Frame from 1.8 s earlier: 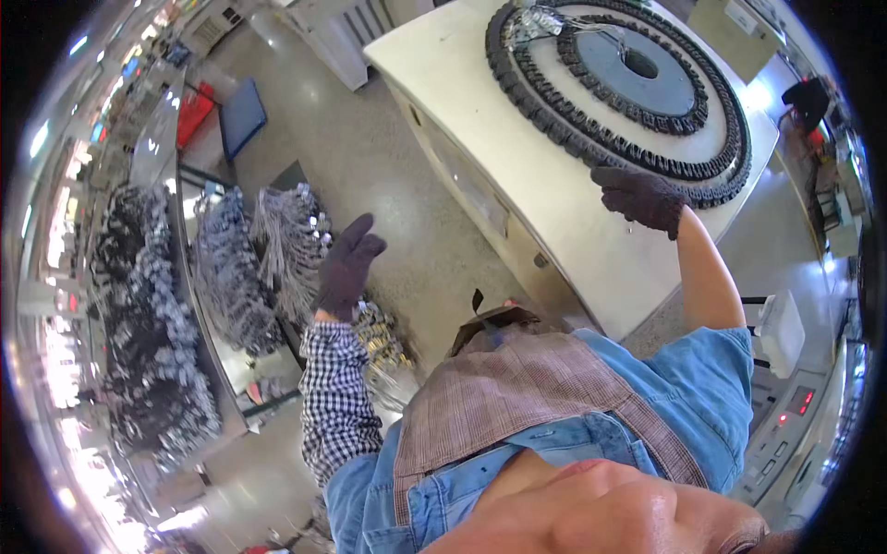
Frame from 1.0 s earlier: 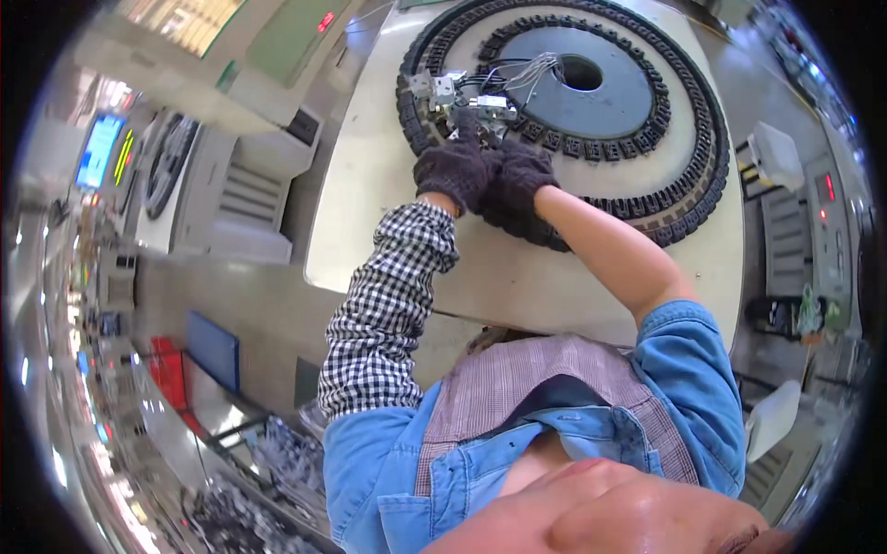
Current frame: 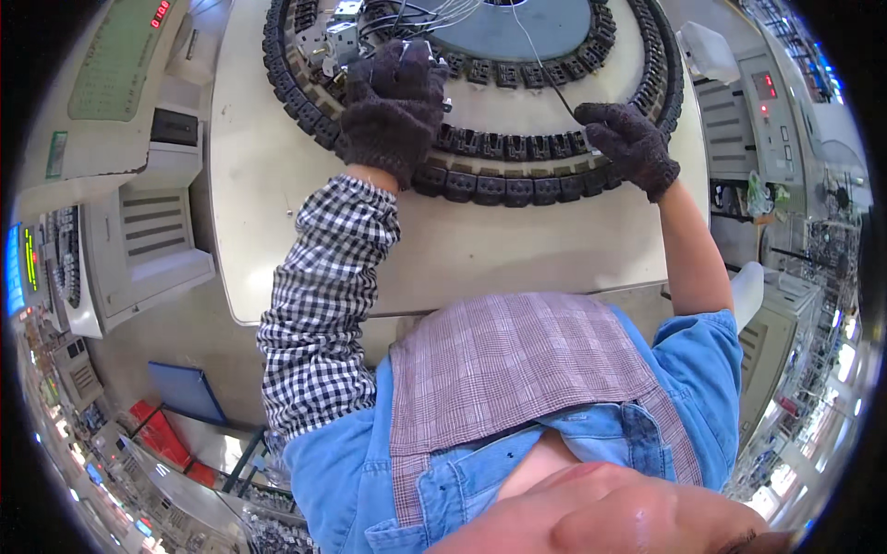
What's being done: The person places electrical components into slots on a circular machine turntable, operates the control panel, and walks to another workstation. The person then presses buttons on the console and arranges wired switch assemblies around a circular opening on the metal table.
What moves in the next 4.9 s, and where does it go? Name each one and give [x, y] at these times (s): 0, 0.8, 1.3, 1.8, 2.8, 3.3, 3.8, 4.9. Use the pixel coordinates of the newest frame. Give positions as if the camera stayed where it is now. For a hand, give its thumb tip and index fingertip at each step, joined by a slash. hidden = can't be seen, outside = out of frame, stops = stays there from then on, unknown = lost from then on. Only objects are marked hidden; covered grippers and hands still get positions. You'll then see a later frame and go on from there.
wired metal switch assembly: hidden [421, 91] [483, 92] [546, 100] [568, 143] [572, 143] [590, 142] hidden
wired metal switch assembly: hidden hidden hidden hidden hidden hidden [412, 88] [567, 139]
left hand: [432, 98]/[441, 57] [399, 89]/[382, 42] [417, 60]/[416, 39] [465, 53]/[451, 42] [502, 141]/[500, 104] [486, 106]/[479, 66] [346, 101]/[315, 45] [437, 103]/[424, 62]
right hand: [593, 130]/[585, 112] [566, 151]/[557, 83] [435, 102]/[432, 73] [546, 116]/[537, 96] [593, 154]/[563, 115] [587, 152]/[566, 104] [462, 127]/[452, 65] [569, 151]/[554, 124]

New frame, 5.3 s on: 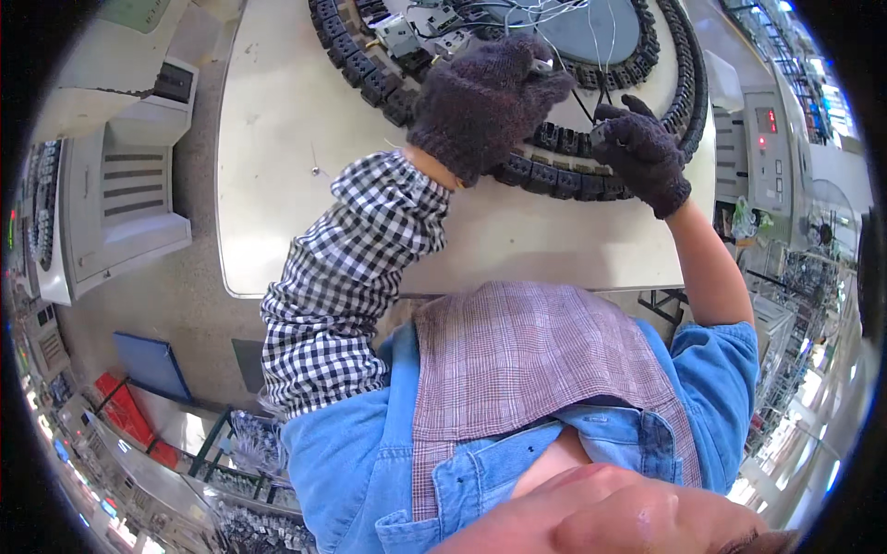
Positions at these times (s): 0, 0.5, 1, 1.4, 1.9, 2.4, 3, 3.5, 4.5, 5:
wired metal switch assembly: [541, 66] [537, 77] [579, 89] [577, 136] [583, 135] [583, 135] [574, 134] hidden hidden hidden
wired metal switch assembly: hidden hidden [498, 73] [508, 80] [517, 78] [518, 69] hidden hidden [559, 126] hidden
left hand: [554, 92]/[545, 68] [556, 108]/[545, 82] [583, 107]/[573, 87] [501, 80]/[502, 34] [523, 90]/[497, 48] [536, 97]/[495, 43] [521, 113]/[512, 72] [445, 55]/[432, 17] [510, 110]/[509, 62] [484, 100]/[492, 48]
right hand: [601, 148]/[609, 139] [600, 154]/[611, 140] [588, 132]/[598, 69] [576, 140]/[561, 108] [596, 148]/[596, 121] [593, 146]/[595, 125] [582, 155]/[585, 125] [540, 120]/[554, 106] [571, 149]/[574, 131] [517, 144]/[521, 109]

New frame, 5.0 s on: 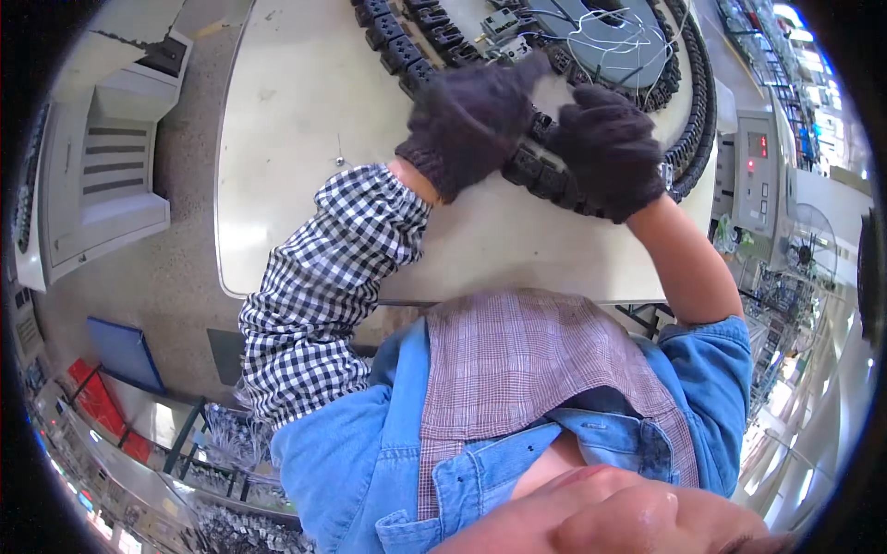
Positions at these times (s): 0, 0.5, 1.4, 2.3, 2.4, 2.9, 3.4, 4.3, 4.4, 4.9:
wired metal switch assembly: hidden hidden [510, 41] [560, 121] [553, 120] hidden hidden hidden hidden hidden
wired metal switch assembly: hidden hidden hidden [530, 61] [529, 61] [560, 71] [535, 107] [524, 108] [524, 108] hidden
left hand: [526, 112]/[546, 61] [499, 65]/[522, 39] [491, 41]/[499, 3] [533, 34]/[510, 17] [535, 34]/[510, 13] [550, 94]/[556, 49] [501, 47]/[504, 1] [545, 44]/[522, 29] [538, 63]/[538, 30] [570, 67]/[527, 43]
right hand: [547, 158]/[555, 124] [588, 146]/[594, 141] [509, 66]/[525, 30] [570, 133]/[570, 109] [565, 131]/[564, 107] [540, 90]/[553, 40] [552, 112]/[533, 85] [520, 122]/[527, 71] [543, 101]/[570, 50] [539, 81]/[542, 26]

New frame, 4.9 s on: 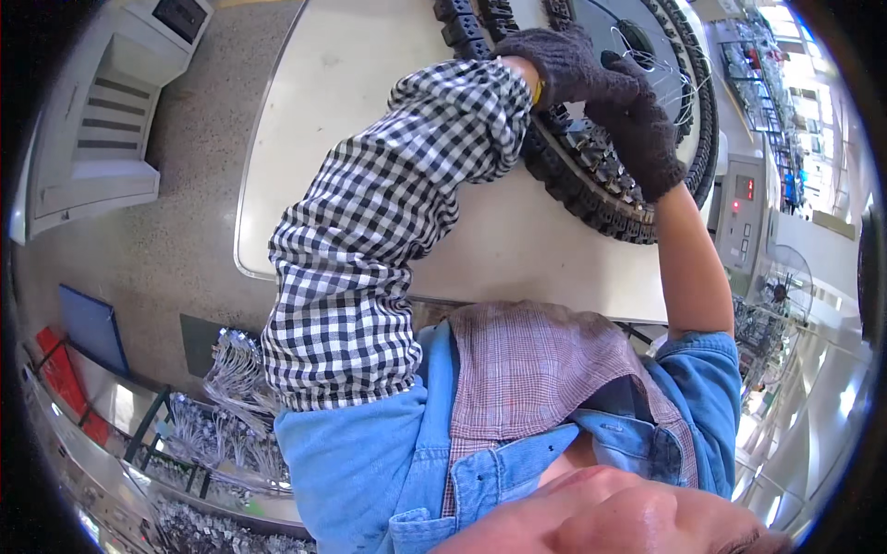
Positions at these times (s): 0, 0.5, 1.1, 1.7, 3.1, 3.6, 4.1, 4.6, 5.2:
wired metal switch assembly: hidden hidden [590, 93] [561, 120] hidden hidden hidden hidden [600, 112]
left hand: [628, 103]/[585, 73] [625, 124]/[601, 32] [588, 31]/outside [479, 11]/outside [619, 138]/[606, 71] [622, 143]/[616, 76] [600, 177]/[618, 140] [624, 198]/[641, 139] [628, 204]/[646, 167]
right hand: [592, 109]/[605, 62] [592, 103]/[613, 62] [614, 105]/[606, 76] [578, 125]/[560, 102] [596, 71]/[582, 34] [618, 70]/[616, 59] [625, 205]/[631, 134] [686, 204]/[688, 162] [650, 204]/[650, 192]

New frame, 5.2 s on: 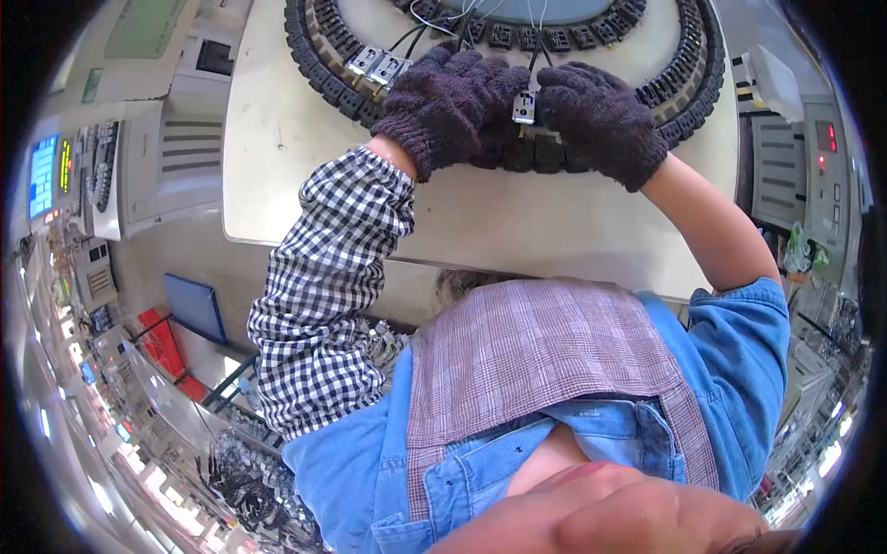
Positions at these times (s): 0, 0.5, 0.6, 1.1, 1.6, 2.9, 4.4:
left hand: [512, 130]/[522, 77] [573, 82]/[525, 13] [571, 89]/[533, 21] [568, 106]/[541, 45] [567, 99]/[537, 46] [551, 52]/[541, 30] [367, 86]/[372, 45]
right hand: [552, 121]/[544, 105] outside outside outside outside outside [438, 101]/[437, 60]

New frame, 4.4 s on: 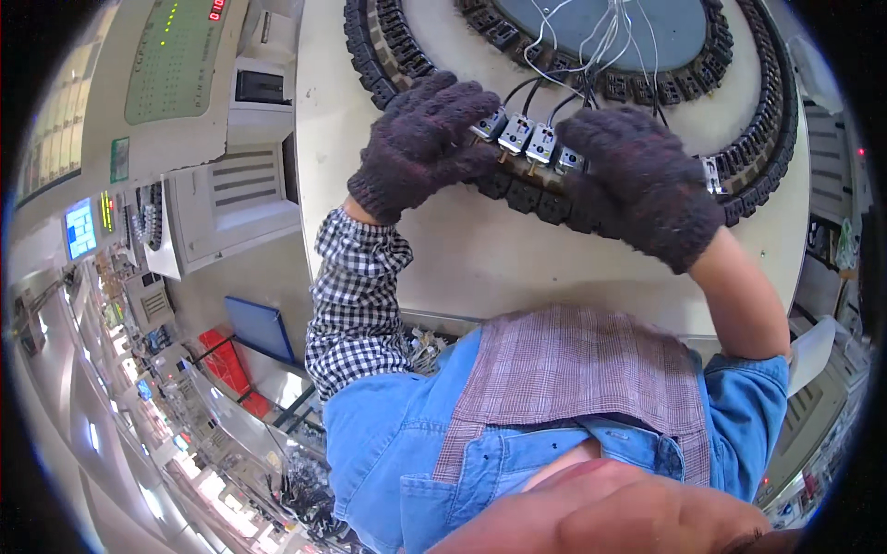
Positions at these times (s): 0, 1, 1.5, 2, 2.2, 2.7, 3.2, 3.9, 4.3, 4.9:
left hand: [488, 151]/[488, 101] [490, 140]/[508, 103] [488, 137]/[507, 102] [493, 138]/[509, 102] [492, 142]/[507, 106] [492, 142]/[504, 110] [487, 142]/[506, 110] [459, 145]/[463, 93] [435, 179]/[414, 123] [470, 236]/[438, 209]
right hand: [578, 180]/[571, 128] [502, 157]/[515, 139] [495, 172]/[519, 153] [512, 160]/[522, 148] [504, 172]/[516, 149] [511, 177]/[522, 145] [505, 179]/[516, 159] [502, 171]/[505, 101] [667, 166]/[688, 91] [790, 170]/[800, 144]

